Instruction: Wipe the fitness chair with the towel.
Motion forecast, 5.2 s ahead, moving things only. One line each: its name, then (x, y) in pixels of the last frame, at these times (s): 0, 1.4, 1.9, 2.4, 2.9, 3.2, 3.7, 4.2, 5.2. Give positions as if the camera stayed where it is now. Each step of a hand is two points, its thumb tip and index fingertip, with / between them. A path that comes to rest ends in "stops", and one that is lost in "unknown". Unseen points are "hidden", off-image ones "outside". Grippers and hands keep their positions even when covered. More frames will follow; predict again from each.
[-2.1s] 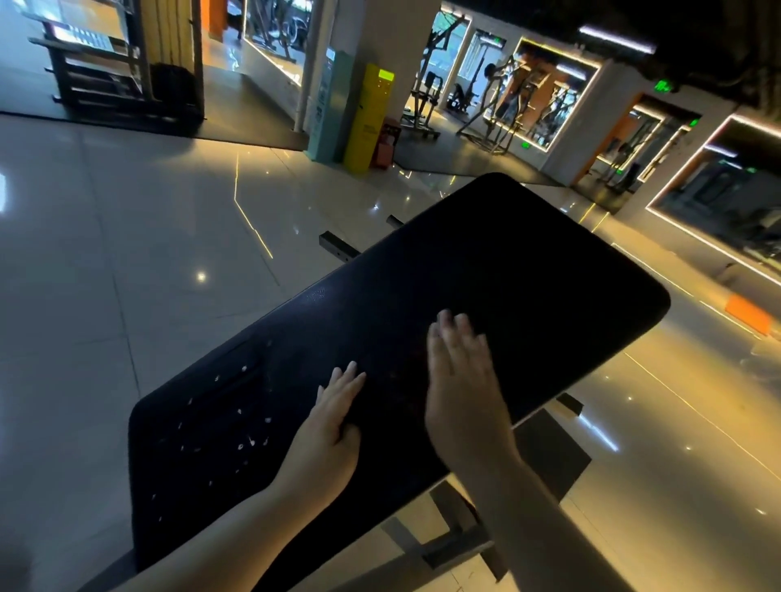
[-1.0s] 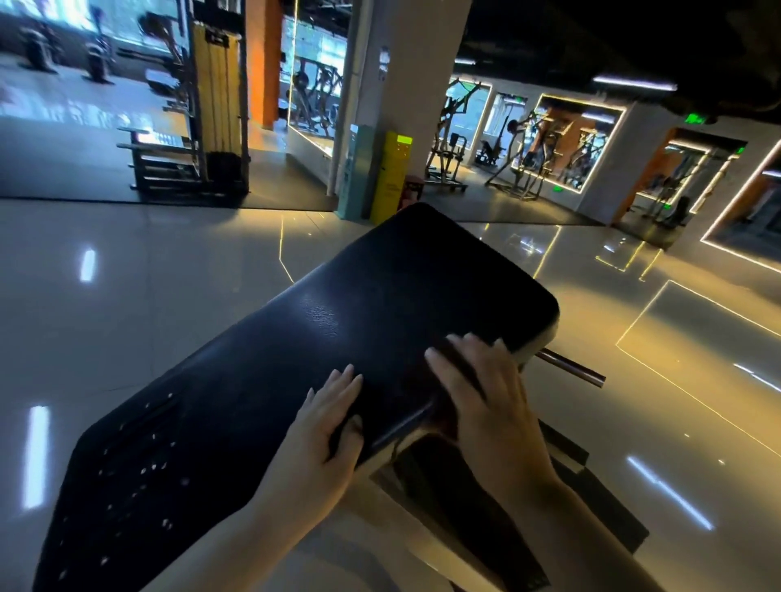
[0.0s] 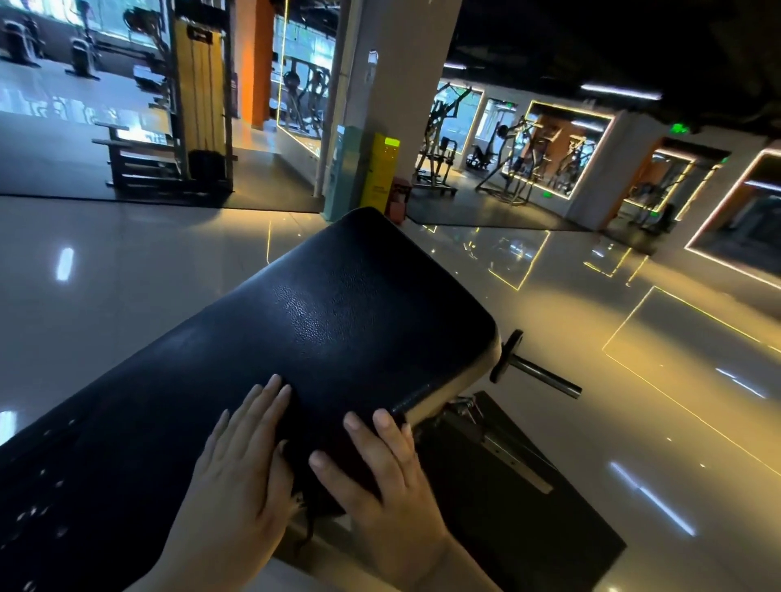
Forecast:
small dark brown towel: (334, 474) (387, 423) (364, 451) (270, 517) outside (232, 541) outside outside (62, 573)
left hand: (280, 442)/(287, 385) (290, 488)/(273, 433) (230, 539)/(218, 474) (190, 591)/(171, 522) outside outside outside outside outside/(105, 517)
right hand: (317, 489)/(314, 441) (389, 453)/(374, 412) (375, 468)/(331, 446) (299, 529)/(233, 510) outside (284, 578)/(191, 528) outside/(135, 570) outside outside/(77, 506)

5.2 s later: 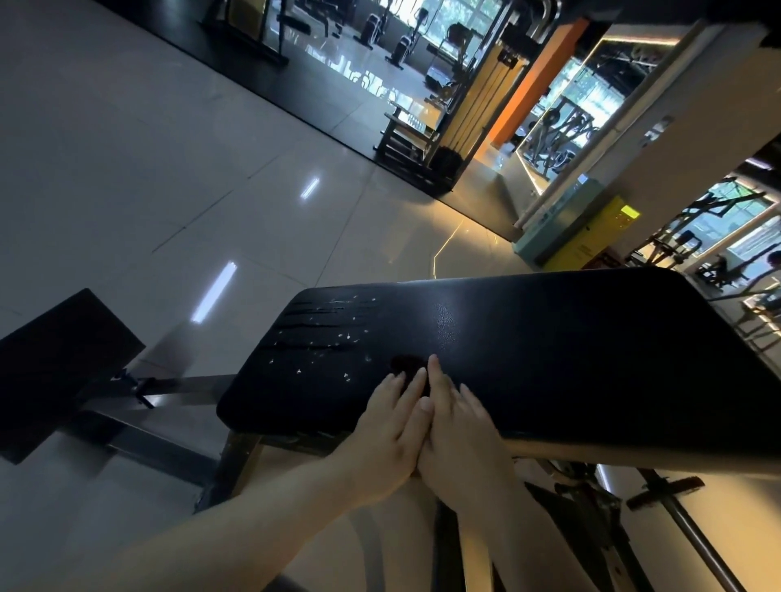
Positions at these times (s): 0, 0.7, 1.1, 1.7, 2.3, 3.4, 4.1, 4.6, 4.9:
small dark brown towel: (409, 381) (415, 341) (415, 336) (390, 328) (394, 333) (391, 320) (401, 324) (386, 331) (370, 333)
left hand: (428, 402)/(425, 368) (412, 365)/(436, 324) (408, 352)/(423, 310) (403, 343)/(407, 309) (397, 346)/(406, 314) (403, 333)/(404, 304) (407, 341)/(415, 312) (389, 351)/(403, 315) (366, 360)/(382, 327)
right hand: (415, 408)/(429, 351) (449, 386)/(438, 380) (447, 383)/(441, 379) (424, 356)/(422, 326) (416, 359)/(435, 343) (419, 354)/(434, 342) (414, 349)/(432, 313) (421, 338)/(429, 318) (391, 335)/(418, 318)

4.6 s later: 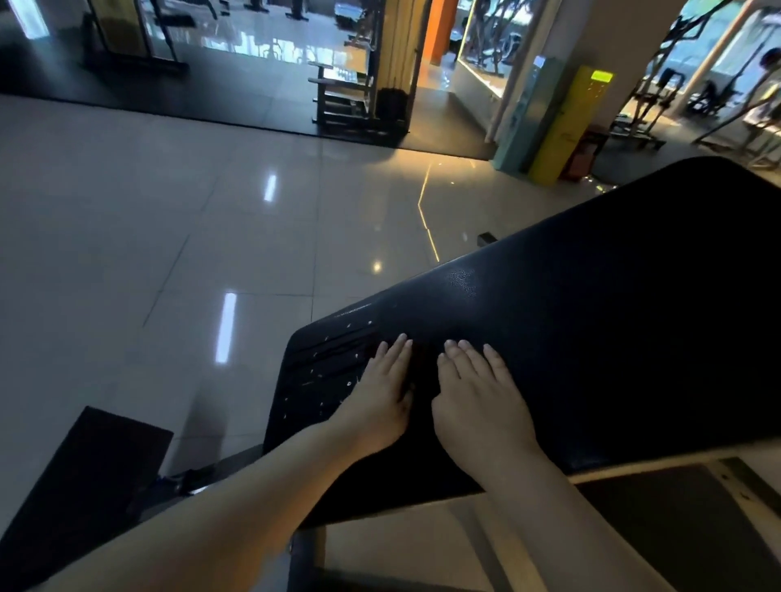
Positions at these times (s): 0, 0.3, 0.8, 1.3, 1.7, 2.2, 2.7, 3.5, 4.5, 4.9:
small dark brown towel: (397, 364) (378, 378) (376, 365) (377, 359) (381, 346) (373, 351) (383, 348) (380, 320) (383, 319) (373, 313)
left hand: (408, 385)/(408, 336) (387, 414)/(389, 364) (385, 400)/(394, 352) (387, 392)/(395, 345) (399, 376)/(410, 333) (386, 384)/(398, 341) (400, 380)/(413, 339) (402, 343)/(410, 309) (407, 342)/(417, 307) (397, 331)/(403, 299)
right hand: (438, 374)/(439, 335) (403, 379)/(426, 339) (409, 380)/(428, 343) stops

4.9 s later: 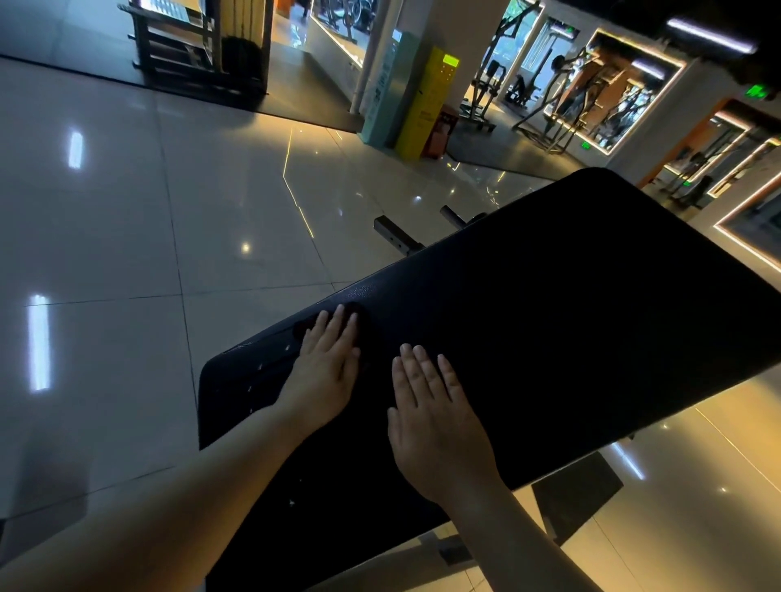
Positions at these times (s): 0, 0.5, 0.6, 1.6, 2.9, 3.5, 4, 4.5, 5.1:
small dark brown towel: (325, 334) (336, 340) (341, 345) (335, 353) (336, 381) (321, 338) (288, 321) (298, 313) (323, 301)
left hand: (358, 351)/(356, 313) (368, 357)/(365, 316) (374, 367)/(374, 325) (362, 373)/(359, 328) (361, 417)/(363, 367) (336, 369)/(346, 325) (308, 351)/(319, 311) (321, 347)/(327, 302) (350, 328)/(355, 285)
right hand: (394, 406)/(405, 359) (393, 407)/(404, 360) (393, 406)/(407, 356) (394, 399)/(419, 354) (395, 393)/(412, 354) (371, 376)/(399, 339) stops

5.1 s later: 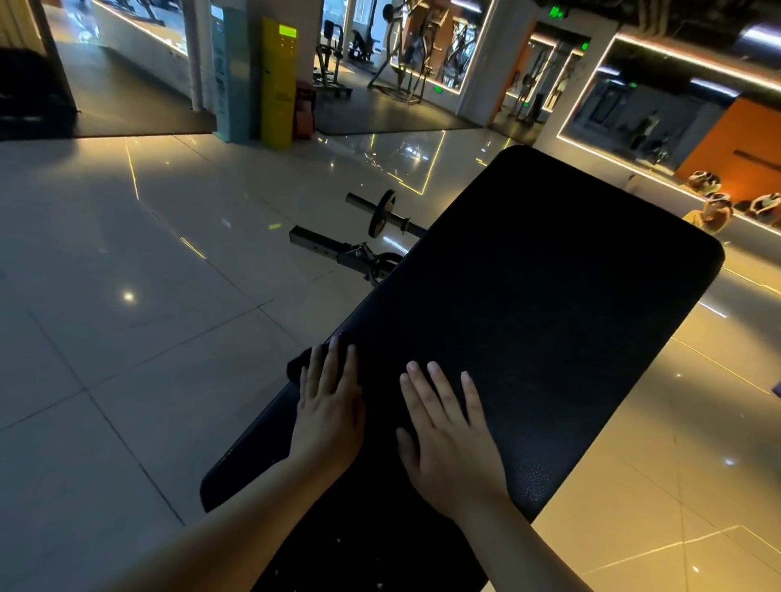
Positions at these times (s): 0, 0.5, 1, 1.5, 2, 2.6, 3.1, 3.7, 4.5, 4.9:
small dark brown towel: (320, 371) (323, 360) (334, 360) (354, 333) (355, 326) (376, 346) (380, 341) (403, 309) (397, 328) (376, 345)
left hand: (359, 387)/(347, 342) (359, 378)/(349, 333) (371, 379)/(366, 335) (389, 351)/(390, 311) (387, 346)/(380, 305) (410, 372)/(415, 328) (411, 367)/(414, 325) (436, 341)/(437, 298) (441, 354)/(434, 308) (417, 367)/(411, 322)
right hand: (402, 426)/(412, 376) (404, 428)/(412, 378) (404, 426)/(415, 374) (406, 432)/(425, 376) (405, 430)/(425, 375) (408, 432)/(436, 373) (417, 425)/(434, 372) (464, 351)/(480, 309) (465, 351)/(482, 309) (451, 393)/(463, 348)

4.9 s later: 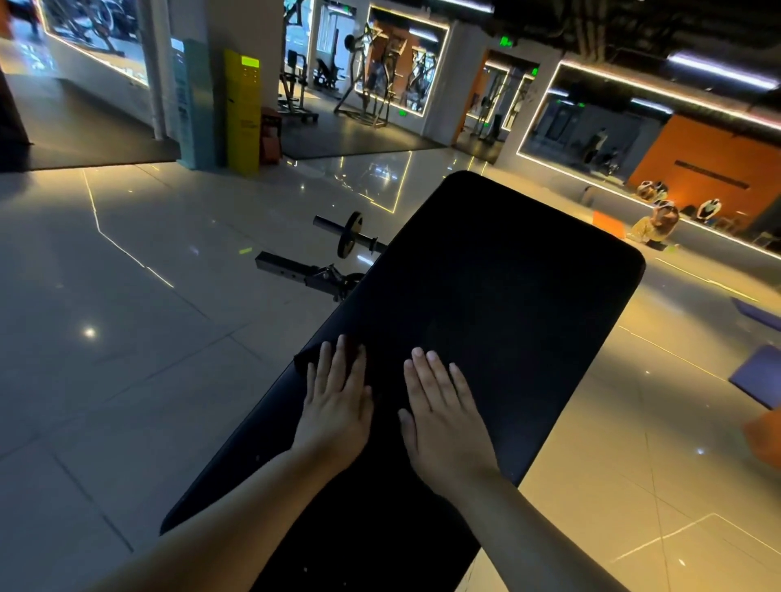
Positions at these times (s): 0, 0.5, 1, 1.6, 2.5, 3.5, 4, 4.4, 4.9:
small dark brown towel: (330, 366) (342, 413) (327, 433) (339, 461) (306, 444) (309, 459) (309, 463) (275, 432) (284, 439)
left hand: (371, 385)/(364, 341) (376, 443)/(370, 391) (352, 463)/(348, 411) (363, 499)/(366, 442) (332, 474)/(330, 420) (325, 502)/(335, 445) (317, 510)/(334, 456) (302, 465)/(308, 413) (314, 478)/(315, 421)
right hand: (404, 408)/(415, 364) (413, 454)/(422, 406) (410, 464)/(422, 414) (410, 466)/(420, 416) (370, 482)/(381, 431) stops

